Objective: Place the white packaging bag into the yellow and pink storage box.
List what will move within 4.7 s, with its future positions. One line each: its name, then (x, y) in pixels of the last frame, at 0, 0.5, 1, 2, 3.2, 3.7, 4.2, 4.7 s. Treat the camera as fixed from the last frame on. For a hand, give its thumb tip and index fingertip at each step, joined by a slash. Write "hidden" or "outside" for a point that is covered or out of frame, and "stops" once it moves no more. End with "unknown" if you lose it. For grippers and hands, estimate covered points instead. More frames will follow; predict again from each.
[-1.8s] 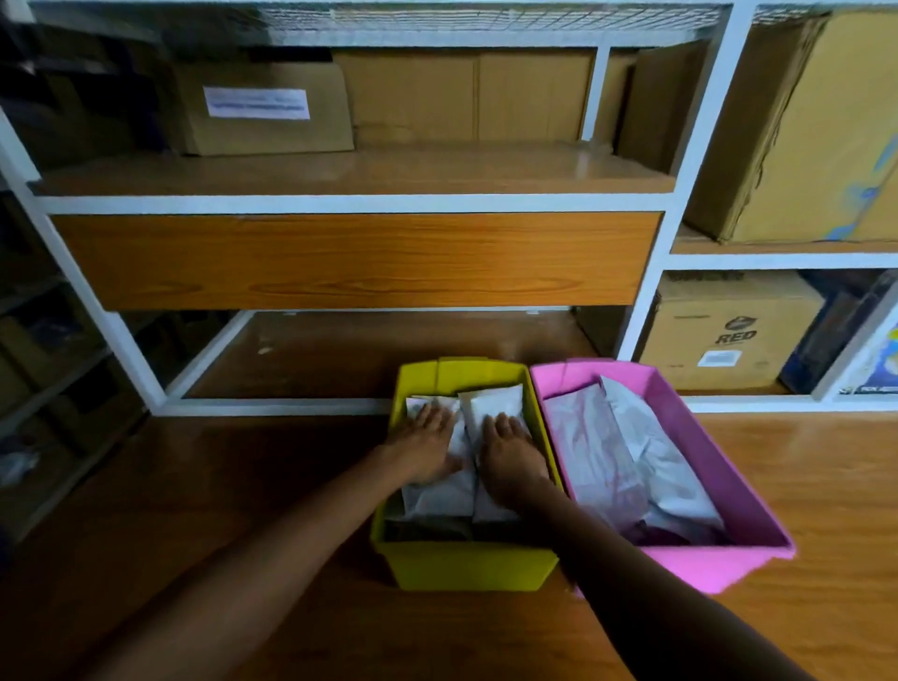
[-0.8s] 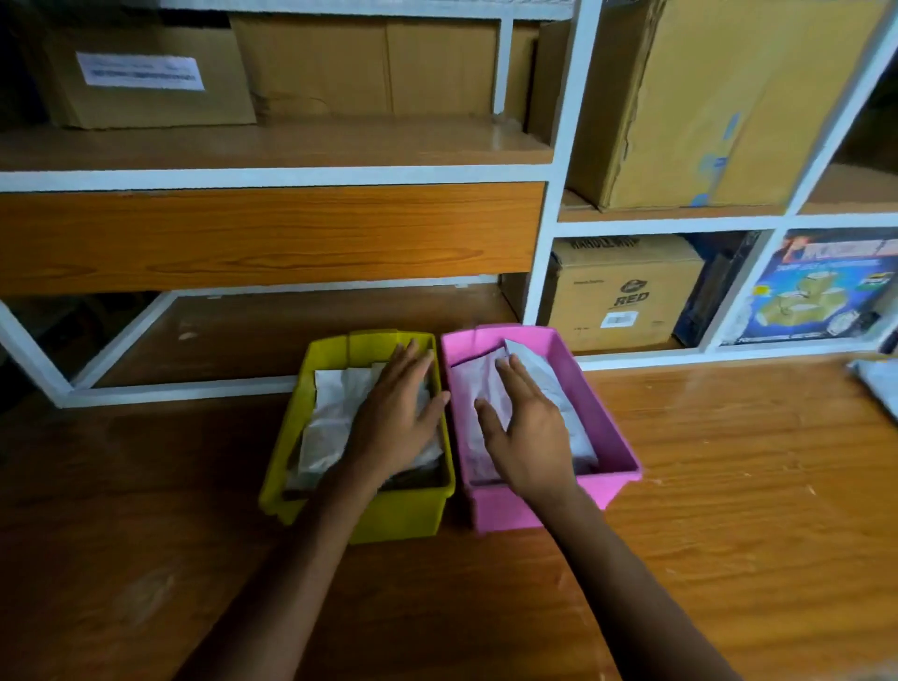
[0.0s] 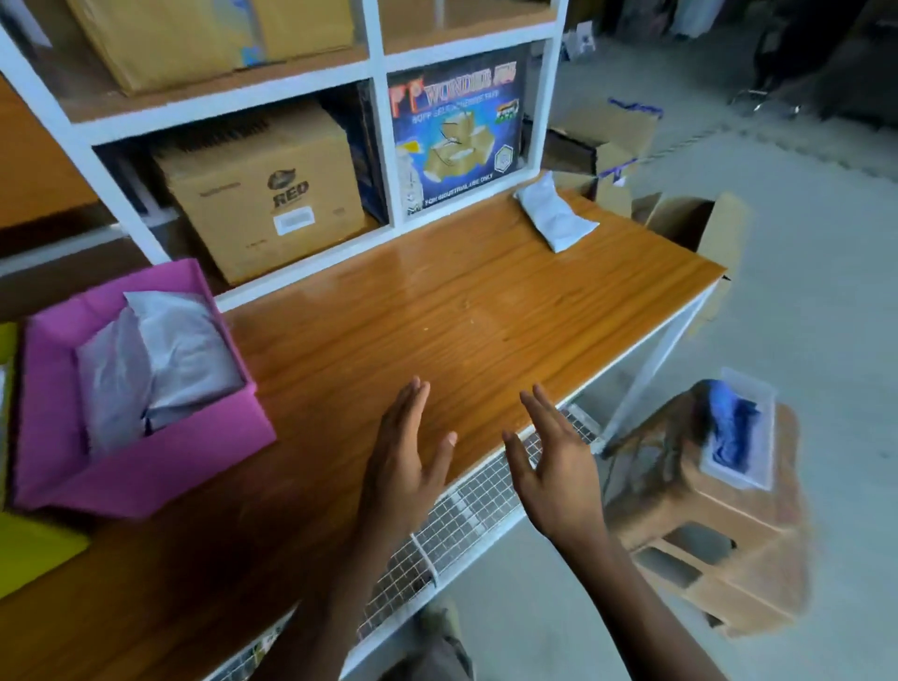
white packaging bag: (553, 215) (553, 215) (545, 216) (542, 249) (79, 333) (74, 375) outside outside
yellow storage box: (21, 520) (21, 520) (21, 520) (21, 520) (21, 520) (21, 520) (21, 520) outside
pink storage box: (140, 390) (140, 390) (140, 390) (140, 390) (140, 390) (140, 390) (140, 390) (163, 384)
left hand: (452, 433)/(426, 382) (518, 283)/(503, 259) (511, 227)/(490, 214) (501, 246)/(481, 228) outside (43, 388)/(39, 366) (25, 403)/outside outside
right hand: (505, 430)/(520, 389) (568, 294)/(579, 270) (558, 207)/(566, 190) (540, 246)/(536, 230) (88, 335)/(98, 300) (110, 397)/(128, 351) (39, 405)/(67, 343) (58, 458)/(84, 414)

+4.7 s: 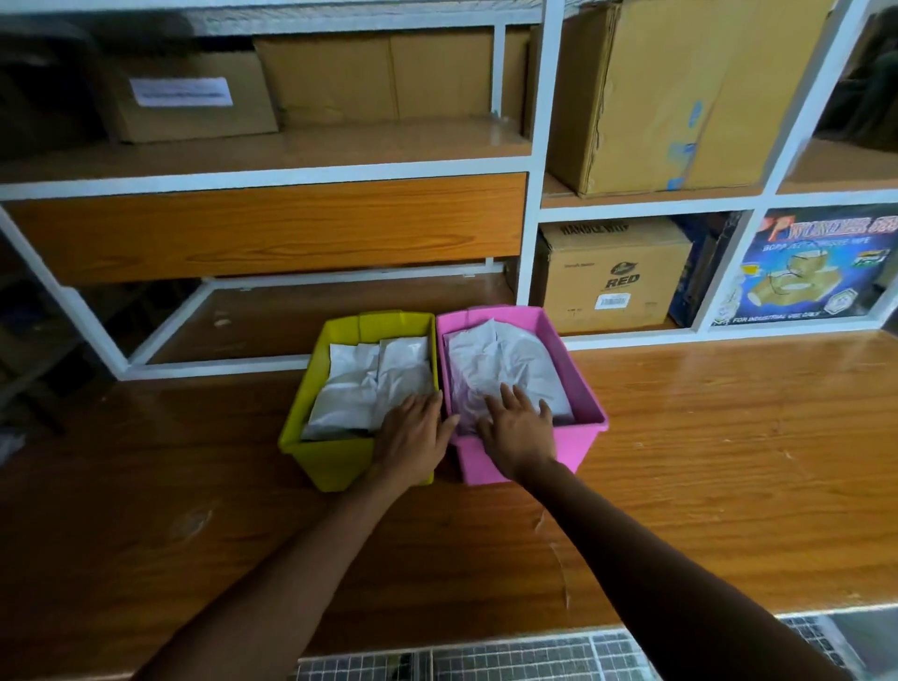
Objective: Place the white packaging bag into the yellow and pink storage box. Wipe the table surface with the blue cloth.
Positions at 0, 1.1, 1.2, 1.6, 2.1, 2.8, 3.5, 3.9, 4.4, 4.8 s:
yellow storage box: (365, 400) (223, 404) (187, 412) (163, 416) (32, 422) outside outside hidden hidden hidden
pink storage box: (516, 393) (417, 401) (387, 401) (394, 403) (321, 407) (311, 408) (249, 414) (249, 414) hidden hidden
left hand: (455, 414)/(435, 401) (238, 464)/(236, 447) (203, 470)/(200, 444) (148, 471)/(141, 409) (10, 466)/(31, 435) outside/(20, 430) (286, 454)/(285, 392) (590, 544)/(592, 473) (864, 503)/(864, 463) outside
right hand: (479, 417)/(488, 394) (269, 436)/(299, 449) (234, 440)/(255, 455) (338, 416)/(372, 389) (209, 416)/(255, 388) (184, 415)/(216, 399) (326, 470)/(379, 422) (637, 560)/(695, 520) outside outside

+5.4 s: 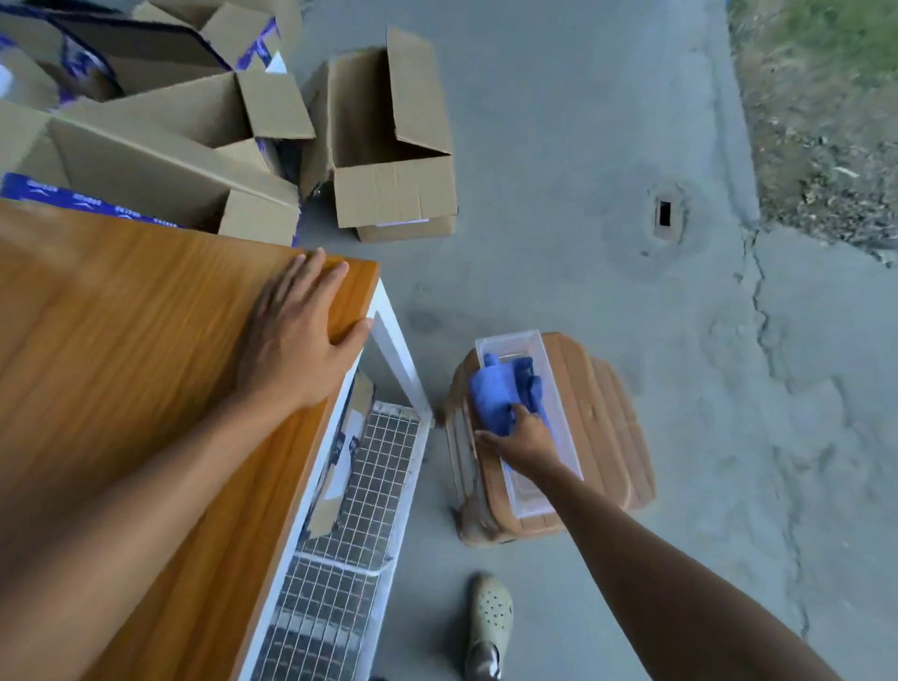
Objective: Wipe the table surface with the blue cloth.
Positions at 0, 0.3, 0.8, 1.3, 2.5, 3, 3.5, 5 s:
blue cloth: (504, 392) (507, 392) (493, 300) (301, 337) (136, 319) (28, 272) (1, 303) outside
left hand: (364, 314)/(339, 261) (362, 315)/(338, 263) (331, 322)/(318, 281) (75, 369)/(58, 326) outside outside outside outside
right hand: (475, 433)/(510, 415) (512, 420)/(505, 430) (512, 317)/(494, 341) (212, 368)/(233, 290) (18, 352)/(42, 283) outside outside outside

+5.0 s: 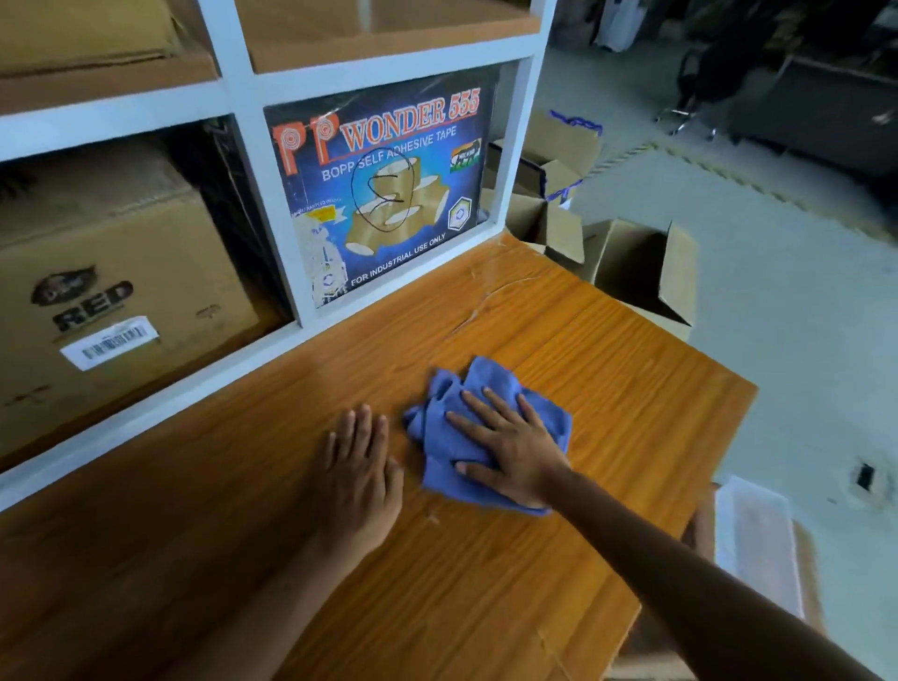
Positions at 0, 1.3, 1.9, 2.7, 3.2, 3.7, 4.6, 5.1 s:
blue cloth: (487, 435) (512, 652) (436, 435) (268, 417) (236, 490) (225, 680) outside outside
left hand: (391, 457)/(381, 422) (347, 630)/(311, 570) (253, 480)/(225, 438) (173, 478)/(147, 447) (10, 654)/(12, 579) outside outside outside
right hand: (459, 462)/(455, 410) outside/(465, 611) (391, 450)/(403, 398) (208, 442)/(237, 388) (176, 531)/(192, 462) outside/(172, 648) outside outside

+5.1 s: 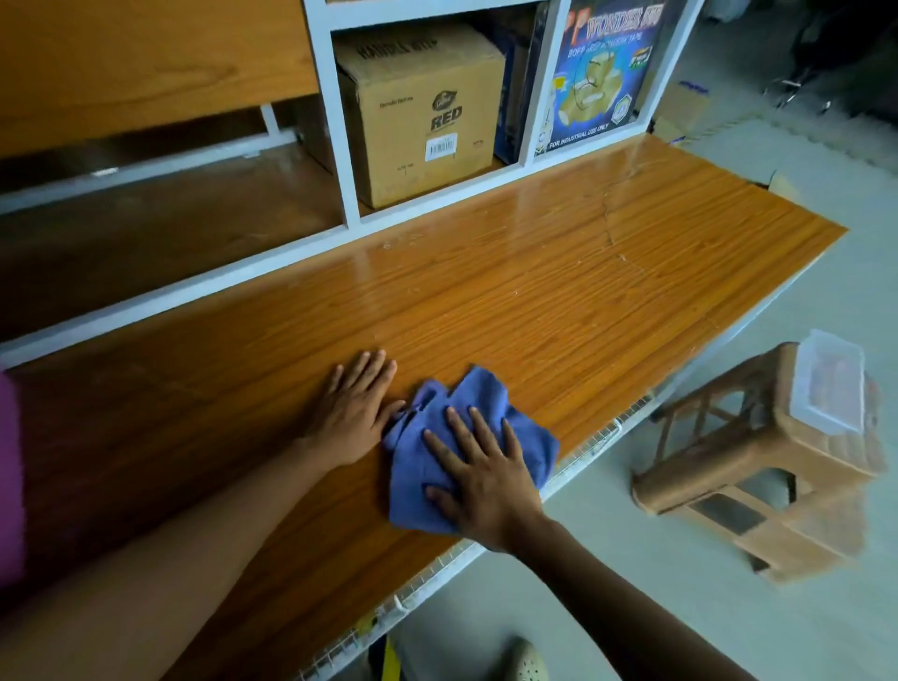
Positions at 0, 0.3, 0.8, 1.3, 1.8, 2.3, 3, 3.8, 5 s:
blue cloth: (463, 449) (548, 392) (479, 313) (437, 245) (410, 250) (318, 296) (226, 324) (262, 481) outside
left hand: (399, 401)/(391, 365) (352, 383)/(343, 346) (307, 322)/(291, 297) (297, 304)/(272, 293) (272, 314)/(247, 303) (180, 389)/(168, 384) (119, 495)/(108, 460) (161, 529)/(159, 494) outside
right hand: (431, 488)/(432, 433) (507, 390)/(537, 360) (435, 308)/(469, 286) (398, 243)/(425, 227) (370, 249)/(394, 232) (271, 302)/(303, 275) (189, 350)/(207, 315) (218, 524)/(230, 467) outside/(133, 609)

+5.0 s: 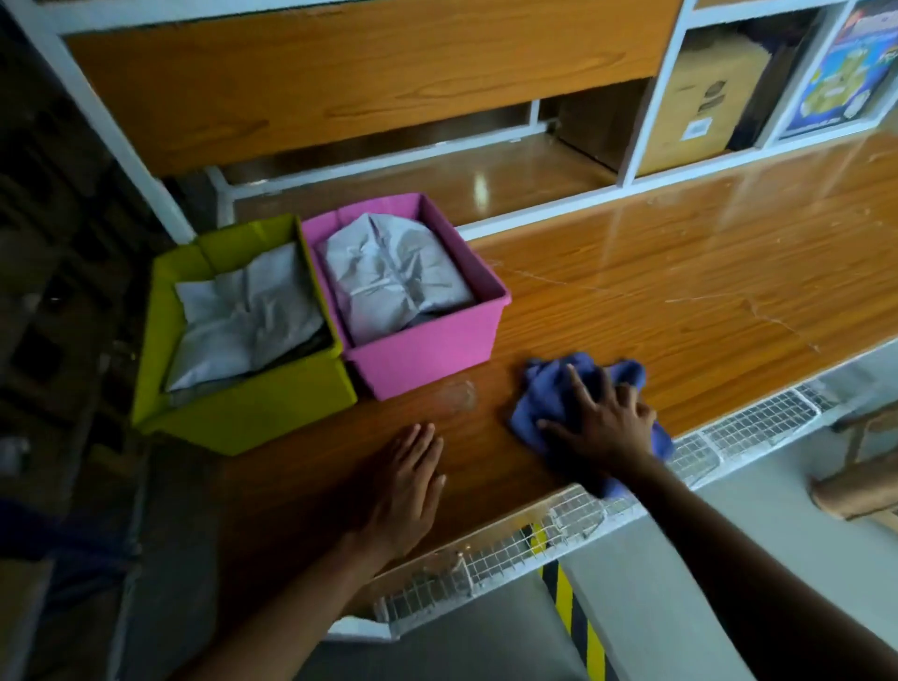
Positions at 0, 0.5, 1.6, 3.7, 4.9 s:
blue cloth: (586, 418) (464, 461) (432, 485) (597, 269) outside
left hand: (444, 472)/(441, 443) (277, 521)/(280, 481) (300, 526)/(282, 485) (589, 346)/(575, 333) (857, 290)/(823, 283)
right hand: (543, 422)/(570, 377) (424, 471)/(439, 425) (388, 486)/(419, 440) (570, 268)/(580, 244) (877, 275)/(882, 255)

